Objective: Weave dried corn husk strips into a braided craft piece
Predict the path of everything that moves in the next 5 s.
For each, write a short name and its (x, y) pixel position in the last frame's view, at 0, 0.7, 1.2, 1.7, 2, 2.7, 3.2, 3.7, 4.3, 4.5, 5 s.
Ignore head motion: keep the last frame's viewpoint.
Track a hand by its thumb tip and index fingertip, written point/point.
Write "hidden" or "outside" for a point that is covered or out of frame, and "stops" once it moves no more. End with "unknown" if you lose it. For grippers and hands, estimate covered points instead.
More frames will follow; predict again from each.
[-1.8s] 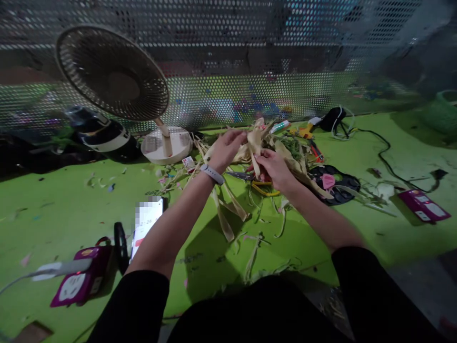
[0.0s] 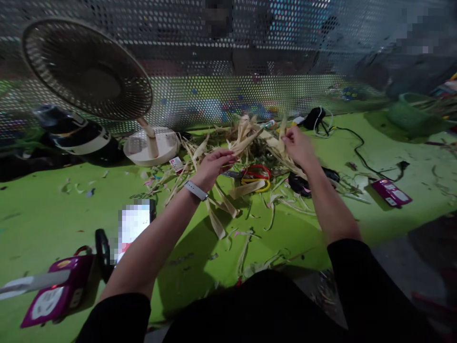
bunch of corn husk strips: (215, 221) (215, 221) (215, 221) (215, 221) (215, 221) (215, 221) (215, 221) (215, 221) (188, 211) (185, 211) (169, 204)
whole dried corn husk cluster: (280, 151) (258, 145) (260, 141) (260, 146) (258, 146) (259, 154) (260, 155) (249, 152) stops
tapered corn husk strip: (227, 203) (227, 203) (227, 203) (227, 203) (227, 203) (227, 203) (227, 203) (227, 203) (215, 197) (203, 205) (186, 204)
left hand: (235, 156)/(235, 154) (255, 144)/(256, 149) (264, 148)/(265, 149) (254, 143)/(254, 150) (257, 145)/(255, 146) (245, 143)/(237, 141) (263, 154)/(259, 149) (235, 163)/(228, 165) (198, 207)/(194, 205) (198, 207)/(197, 206) (191, 204)/(197, 199)
right hand: (280, 139)/(281, 139) (261, 156)/(263, 156) (261, 139)/(266, 140) (262, 138)/(264, 139) (259, 141)/(264, 151) (270, 141)/(272, 151) (270, 135)/(268, 144) (252, 169)/(249, 164) (226, 196)/(229, 193) (219, 205)/(223, 199) (208, 220)/(208, 216)

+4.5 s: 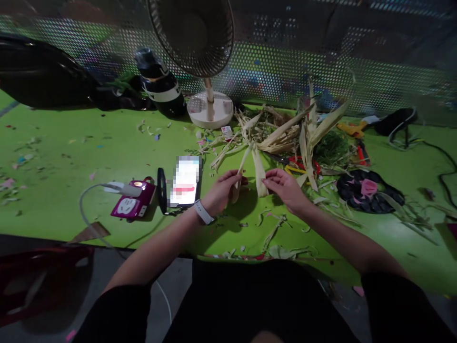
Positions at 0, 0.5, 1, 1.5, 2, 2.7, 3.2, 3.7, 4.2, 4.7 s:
bunch of corn husk strips: (240, 171) (227, 161) (233, 162) (224, 154) (214, 151) (205, 129) (241, 129) (233, 128) (246, 134) (242, 135)
tapered corn husk strip: (259, 171) (244, 165) hidden hidden hidden hidden hidden hidden hidden hidden
long corn husk strip: hidden hidden hidden hidden (262, 144) (254, 160) (254, 155) (259, 150) (265, 152) (266, 156)
left hand: (243, 175)/(242, 173) (239, 169)/(241, 167) (241, 177)/(242, 171) (233, 170)/(238, 172) (228, 167)/(235, 172) (246, 154)/(244, 162) (255, 161)/(252, 162) (254, 157)/(251, 161) (258, 169)/(252, 168) (259, 172)/(253, 170)
right hand: (264, 179)/(267, 176) (250, 189)/(249, 185) (240, 196)/(235, 187) (247, 127)/(244, 123) (260, 112)/(255, 110) (262, 169)/(253, 161) (259, 164)/(258, 167) (257, 164)/(263, 168) (258, 166)/(261, 166) (259, 170)/(255, 171)

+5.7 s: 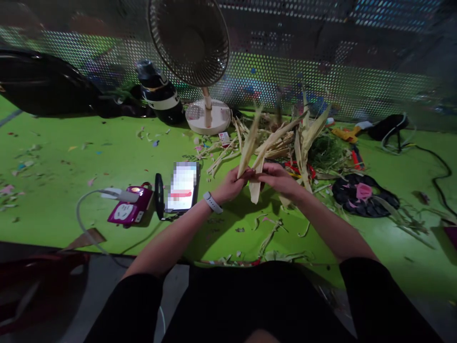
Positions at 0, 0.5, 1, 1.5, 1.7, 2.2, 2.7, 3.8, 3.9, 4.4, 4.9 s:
bunch of corn husk strips: (248, 148) (237, 146) (252, 151) (177, 111) (243, 142) (237, 143) (250, 161) (264, 168) (262, 178) (252, 161) (247, 170)
long corn husk strip: (259, 166) (262, 172) (264, 167) (274, 156) (272, 158) (267, 151) hidden hidden hidden hidden hidden
left hand: (255, 172)/(250, 176) (257, 177)/(251, 182) (259, 182)/(252, 184) (214, 140)/(215, 146) (250, 166)/(247, 172) (249, 167)/(247, 176) (252, 167)/(253, 172) (257, 186)/(256, 186) (256, 194)/(258, 191) (247, 163)/(246, 158) (241, 161)/(249, 161)
right hand: (250, 179)/(250, 179) (256, 181)/(255, 183) (250, 181)/(255, 188) (263, 159)/(265, 166) (257, 162)/(260, 167) (299, 132)/(297, 139) (258, 162)/(263, 169) (264, 174)/(269, 173) (261, 187)/(259, 177) (252, 170)/(257, 177) (243, 177)/(247, 182)

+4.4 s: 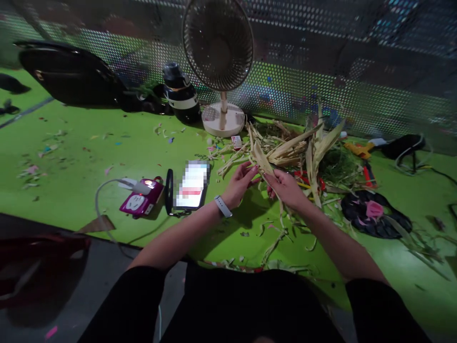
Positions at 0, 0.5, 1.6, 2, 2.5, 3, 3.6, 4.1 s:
bunch of corn husk strips: (263, 167) (258, 175) (254, 182) (253, 193) (242, 179) (249, 161) (257, 151) (230, 120)
left hand: (259, 168)/(257, 163) (254, 165)/(260, 166) (252, 170)/(256, 171) (254, 170)/(254, 172) (234, 152)/(237, 161) (249, 158)/(257, 164) (263, 175)/(269, 175) (236, 148)/(237, 150)
right hand: (262, 175)/(266, 182) (254, 181)/(256, 187) (255, 184)/(256, 192) (252, 185)/(253, 191) (246, 187)/(246, 197) (253, 180)/(255, 188) (259, 177)/(258, 182) (259, 180)/(257, 183)

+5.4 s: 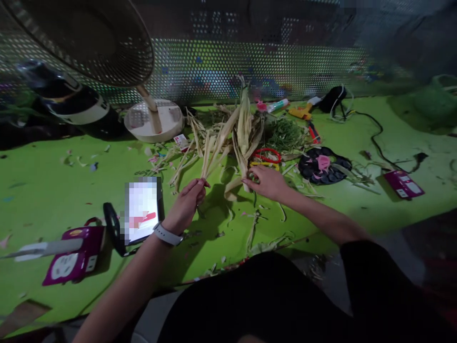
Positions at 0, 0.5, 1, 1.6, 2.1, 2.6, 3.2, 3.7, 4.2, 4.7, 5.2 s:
bunch of corn husk strips: (211, 155) (214, 153) (206, 127) (221, 101) (234, 127) (243, 148) (208, 161) (201, 160) (209, 155) (212, 159) (211, 163)
left hand: (206, 180)/(209, 187) (210, 183)/(212, 186) (213, 152)/(216, 157) (215, 138)/(217, 145) (235, 155)/(237, 161) (247, 173)/(248, 176) (204, 186)/(204, 192) (197, 186)/(197, 193) (203, 190)/(204, 196) (204, 194)/(206, 200) (202, 198)/(205, 203)
right hand: (244, 178)/(249, 174) (289, 145)/(289, 147) (297, 104)/(293, 115) (312, 114)/(316, 122) (249, 182)/(253, 156) (260, 146)/(255, 148) (254, 164)/(259, 168) (199, 191)/(209, 186) (194, 179)/(206, 188) (193, 181)/(210, 191) (196, 189)/(204, 191)

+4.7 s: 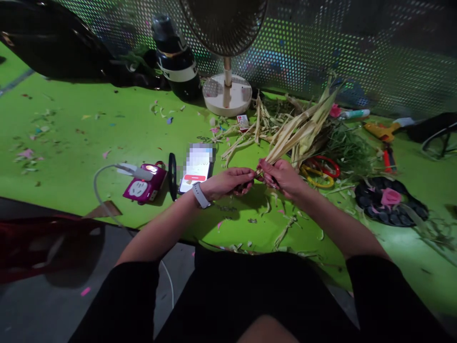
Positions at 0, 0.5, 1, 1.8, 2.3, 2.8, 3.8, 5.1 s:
bunch of corn husk strips: (281, 146) (276, 150) (276, 148) (304, 224) (253, 133) (262, 140) (255, 129) (178, 85)
left hand: (258, 176)/(256, 182) (255, 179)/(254, 184) (253, 178)/(253, 184) (252, 222)/(249, 234) (240, 158)/(242, 165) (233, 165)/(240, 158) (235, 150)/(237, 154) (188, 120)/(192, 121)
right hand: (258, 160)/(264, 176) (255, 168)/(256, 173) (256, 174)/(263, 178) (285, 181)/(282, 181) (259, 178)/(256, 179) (269, 189)/(262, 192) (261, 178)/(254, 179) (287, 167)/(287, 173)

